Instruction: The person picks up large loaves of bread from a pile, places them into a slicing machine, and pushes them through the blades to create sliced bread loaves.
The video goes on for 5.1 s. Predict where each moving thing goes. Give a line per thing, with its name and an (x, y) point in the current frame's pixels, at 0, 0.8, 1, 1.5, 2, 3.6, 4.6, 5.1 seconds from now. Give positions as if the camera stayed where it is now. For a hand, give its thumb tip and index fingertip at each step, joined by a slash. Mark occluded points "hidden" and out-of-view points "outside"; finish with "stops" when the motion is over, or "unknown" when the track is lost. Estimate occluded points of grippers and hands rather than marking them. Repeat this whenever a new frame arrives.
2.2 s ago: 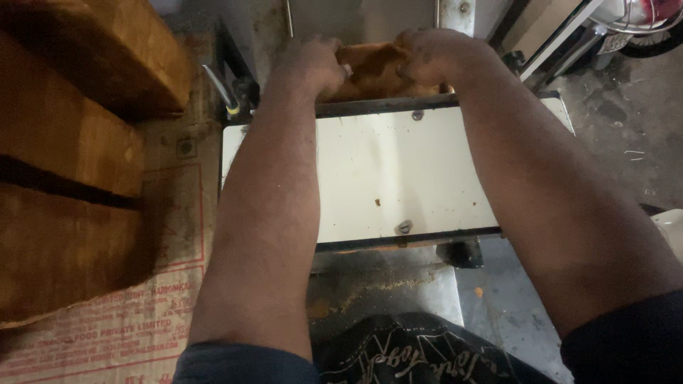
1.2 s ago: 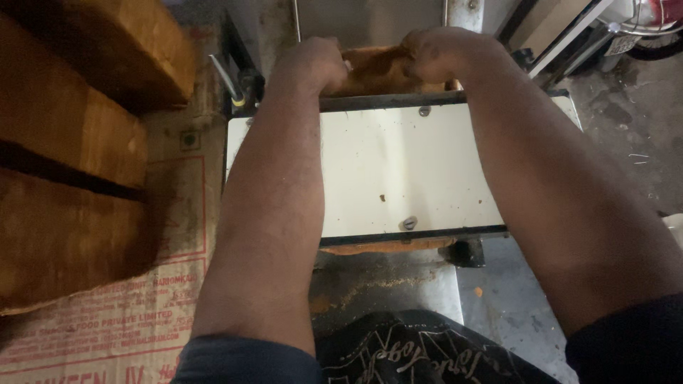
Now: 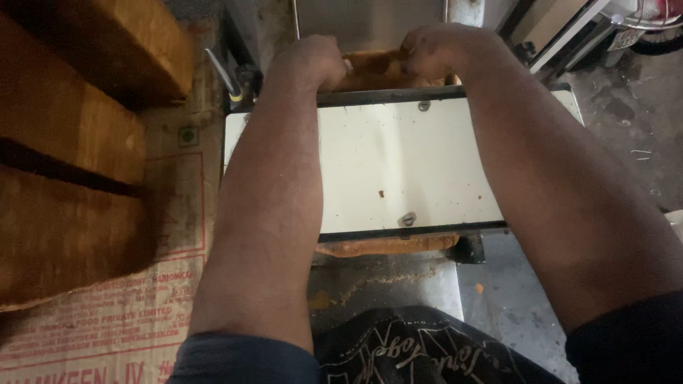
golden-brown bread loaf: (379, 73) (379, 76) (379, 76) (378, 77) (380, 78) (393, 90) stops
left hand: (347, 64)/(328, 55) (346, 65)/(327, 65) (339, 69)/(327, 67) (345, 66)/(327, 68) (346, 67)/(328, 70) (368, 100)/(360, 86) (355, 263)/(342, 246) (360, 258)/(344, 237)
right hand: (406, 71)/(411, 46) (409, 67)/(413, 54) (408, 67)/(415, 57) stops

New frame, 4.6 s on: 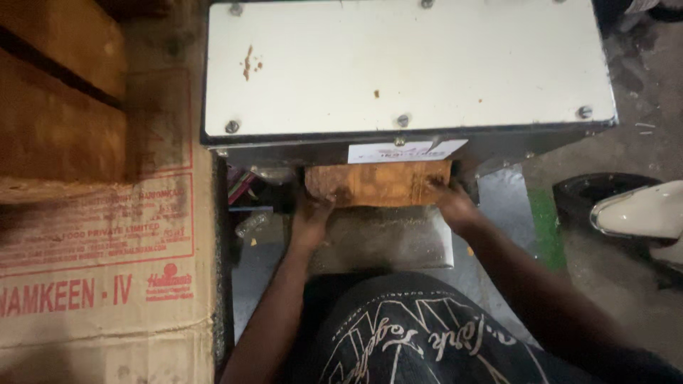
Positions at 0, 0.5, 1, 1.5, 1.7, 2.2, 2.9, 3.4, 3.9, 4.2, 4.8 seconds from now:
golden-brown bread loaf: (378, 183) (372, 188) (374, 185) (373, 189) (374, 189) (376, 196) (341, 279) outside outside outside outside
left hand: (333, 198)/(321, 182) (338, 193)/(324, 174) (340, 193)/(313, 170) (338, 196)/(317, 173) (339, 198)/(307, 173) (329, 205)/(325, 192) (244, 311)/(241, 279) outside outside outside outside
right hand: (430, 185)/(429, 174) (420, 183)/(422, 173) (420, 187)/(421, 178) (412, 191)/(417, 184) (414, 193)/(415, 185) (418, 210)/(418, 193) (427, 263)/(424, 210) outside outside outside outside

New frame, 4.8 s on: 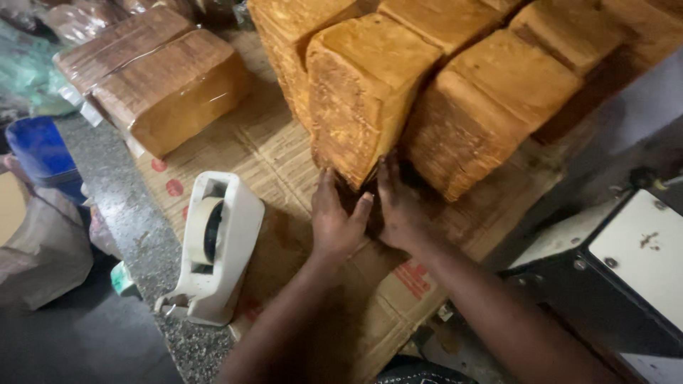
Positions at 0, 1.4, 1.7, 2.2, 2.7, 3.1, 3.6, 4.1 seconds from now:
golden-brown bread loaf: (363, 96) (406, 153) stops
left hand: (368, 197)/(329, 167) (434, 249)/(424, 247) (482, 303)/(467, 296) outside outside outside outside outside
right hand: (371, 216)/(386, 156) outside outside outside (512, 383)/(508, 361) outside outside outside

